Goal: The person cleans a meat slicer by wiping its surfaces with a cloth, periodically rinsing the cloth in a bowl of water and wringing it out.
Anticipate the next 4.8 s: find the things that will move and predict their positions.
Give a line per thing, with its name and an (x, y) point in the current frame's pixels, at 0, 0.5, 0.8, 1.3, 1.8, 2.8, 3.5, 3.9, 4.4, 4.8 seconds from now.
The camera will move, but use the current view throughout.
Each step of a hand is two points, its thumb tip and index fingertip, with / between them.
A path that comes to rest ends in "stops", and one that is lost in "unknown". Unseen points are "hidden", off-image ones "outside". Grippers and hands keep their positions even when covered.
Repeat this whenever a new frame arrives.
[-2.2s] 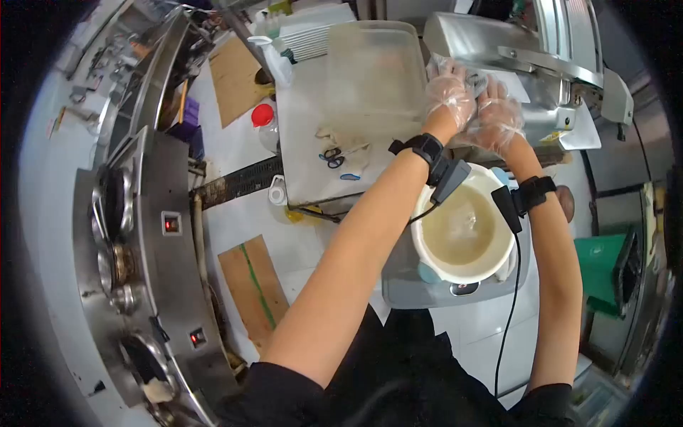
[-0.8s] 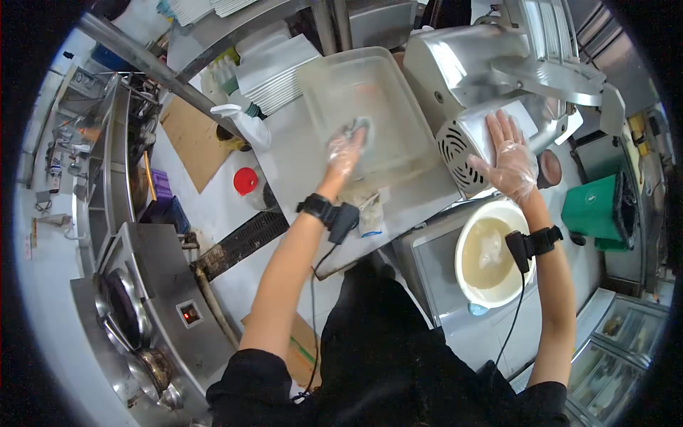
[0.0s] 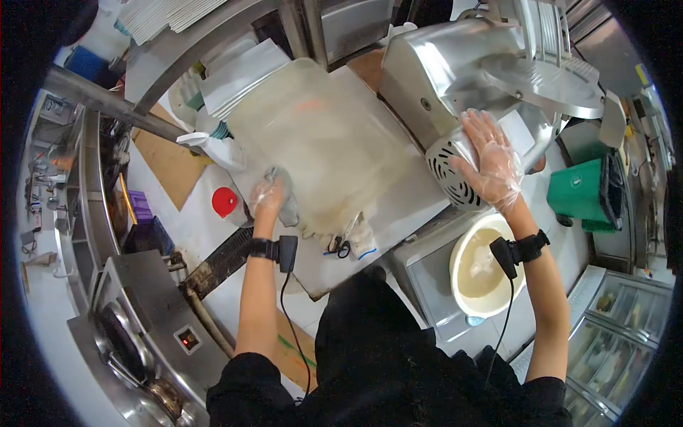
grey scrubbing cloth: (282, 194) (407, 38) (423, 59) (429, 29) (441, 73) (395, 68) (388, 64) (441, 126) (444, 113) (428, 84)
left hand: (277, 178)/(269, 184) (412, 47)/(406, 26) (430, 82)/(443, 68) (448, 43)/(451, 35) (437, 97)/(455, 83) (400, 72)/(396, 65) (388, 80)/(387, 84) (425, 132)/(425, 130) (440, 116)/(446, 103) (428, 90)/(425, 66)
right hand: (457, 160)/(467, 117) (461, 155)/(468, 124) (463, 154)/(467, 127) (464, 155)/(467, 126) (464, 156)/(466, 126) (468, 155)/(466, 127) (471, 154)/(468, 130) stops

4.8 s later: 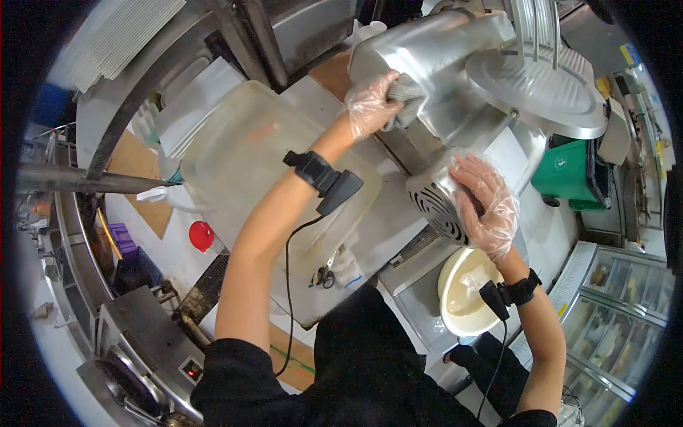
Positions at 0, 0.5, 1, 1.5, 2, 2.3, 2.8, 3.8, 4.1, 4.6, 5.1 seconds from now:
grey scrubbing cloth: (403, 101) (417, 155) (378, 198) (482, 311) (471, 280) (466, 278) (480, 293) (486, 298) (486, 291) (485, 303) (482, 290)
left hand: (405, 110)/(399, 79) (407, 162)/(417, 151) (376, 206)/(363, 168) (473, 310)/(467, 276) (454, 315)/(455, 288) (455, 318)/(460, 297) (484, 289)/(474, 267) (491, 310)/(488, 280) (500, 307)/(483, 276) (493, 289)/(493, 282) (478, 275)/(481, 275)
right hand: (463, 194)/(458, 172) (464, 191)/(458, 171) (474, 200)/(469, 182) (486, 329)/(502, 292) (465, 305)/(470, 277) (469, 297)/(469, 274) (485, 299)/(484, 283) (497, 286)/(490, 272) (497, 280)/(485, 273) (499, 301)/(499, 279) (492, 302)/(486, 282)

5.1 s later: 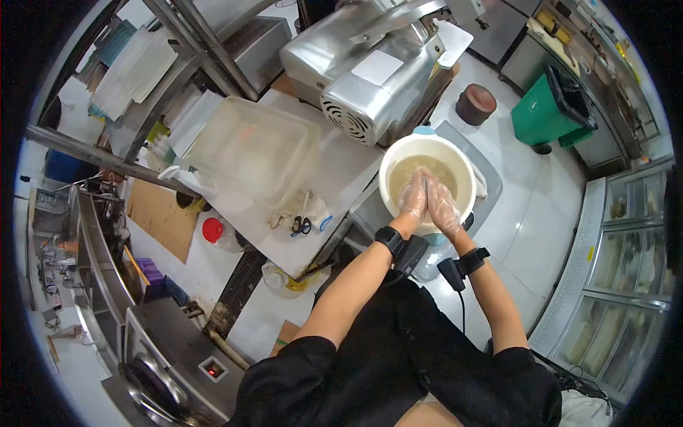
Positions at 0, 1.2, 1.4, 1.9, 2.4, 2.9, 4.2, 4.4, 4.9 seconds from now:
grey scrubbing cloth: (426, 181) (437, 173) (431, 176) (432, 183) (371, 156) (328, 117) (359, 145) (369, 153) (360, 134)
left hand: (415, 169)/(428, 176) (438, 169)/(419, 152) (435, 168)/(423, 154) (433, 171)/(427, 166) (379, 158)/(362, 140) (337, 122)/(323, 111) (346, 136)/(338, 132) (359, 142)/(353, 142) (363, 138)/(354, 127)
right hand: (431, 182)/(424, 172) (444, 166)/(449, 170) (447, 166)/(435, 162) (443, 174)/(426, 164) (419, 151)/(409, 144) (356, 86)/(353, 75) (353, 96)/(345, 79) (358, 90)/(351, 79) (416, 102)/(403, 100)

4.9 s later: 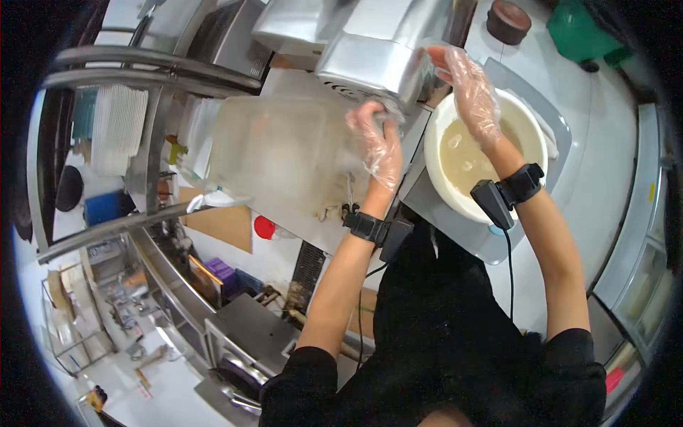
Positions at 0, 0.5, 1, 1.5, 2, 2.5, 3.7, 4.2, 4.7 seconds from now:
grey scrubbing cloth: (384, 112) (401, 118) (390, 120) (366, 53) (425, 35) (432, 87) (424, 63) (421, 63) (486, 136)
off-white towel: (545, 133) (545, 133) (545, 133) (545, 133) (545, 133) (545, 133) (541, 120) (532, 119) (556, 122)
left hand: (390, 117)/(373, 106) (396, 128)/(404, 120) (389, 136)/(397, 121) (356, 58)/(355, 40) (420, 42)/(430, 32) (414, 105)/(431, 100) (420, 82)/(421, 72) (426, 86)/(422, 79) (467, 150)/(480, 147)
right hand: (451, 53)/(429, 51) (456, 81)/(432, 86) (456, 81)/(433, 86) (456, 73)/(432, 79) (468, 78)/(447, 84) (485, 89)/(463, 93) (549, 120)/(547, 110) (532, 132)/(538, 113) (571, 133)/(569, 129)

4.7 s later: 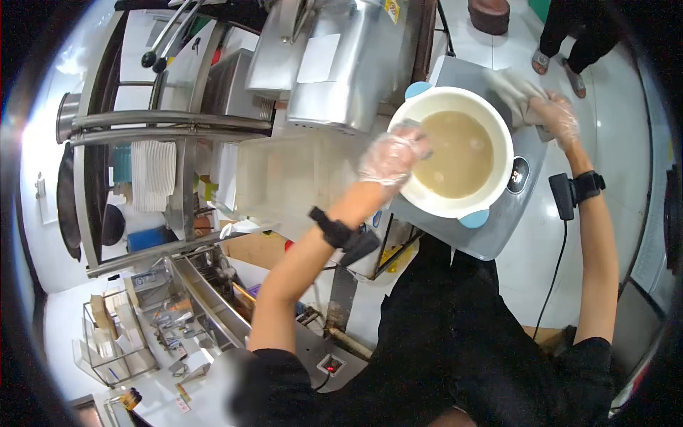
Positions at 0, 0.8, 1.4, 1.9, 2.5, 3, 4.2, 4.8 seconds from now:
grey scrubbing cloth: (413, 137) (447, 154) stops
off-white towel: (520, 98) (334, 157) (317, 97) (353, 53) (362, 116) (302, 96) (342, 155) (348, 144)
left hand: (413, 153)/(428, 147) (305, 148)/(299, 141) (338, 116)/(310, 72) (366, 59)/(369, 31) (364, 145)/(372, 133) (312, 113)/(308, 85) (346, 173)/(332, 148) (362, 143)/(347, 133)
right hand: (532, 104)/(534, 101) (369, 141)/(360, 131) (358, 85)/(370, 59) (410, 56)/(415, 45) (408, 60)/(407, 54) (337, 72)/(330, 56) (335, 88)/(327, 64) (324, 103)/(309, 82)

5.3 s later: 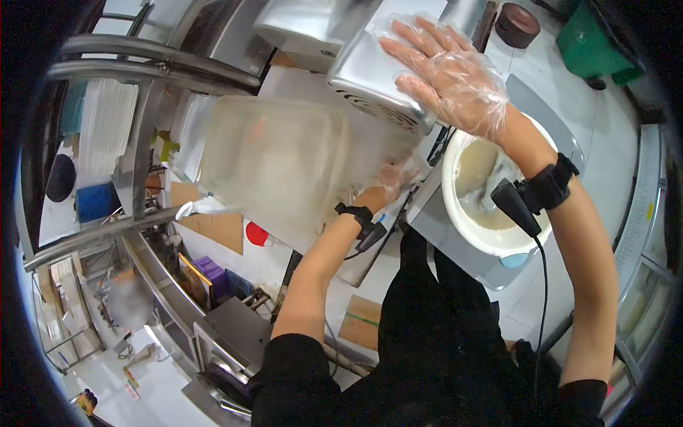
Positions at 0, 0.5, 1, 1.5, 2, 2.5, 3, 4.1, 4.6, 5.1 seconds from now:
off-white towel: (403, 165) (364, 198) (397, 45) (447, 29) (440, 63) outside (548, 16) outside outside (468, 3)
left hand: (404, 175)/(407, 155) (357, 208)/(361, 177) (390, 82)/(413, 46) (449, 75)/(454, 52) (446, 99)/(445, 76) (474, 22)/(473, 13) (546, 50)/(543, 7) (386, 40)/(346, 32) stops
right hand: (402, 80)/(390, 43) (503, 127)/(489, 84) (567, 173)/(566, 134) (569, 109)/(559, 76) (617, 126)/(612, 105) (607, 87)/(598, 69) (575, 40)/(526, 29) outside outside (500, 10)/outside

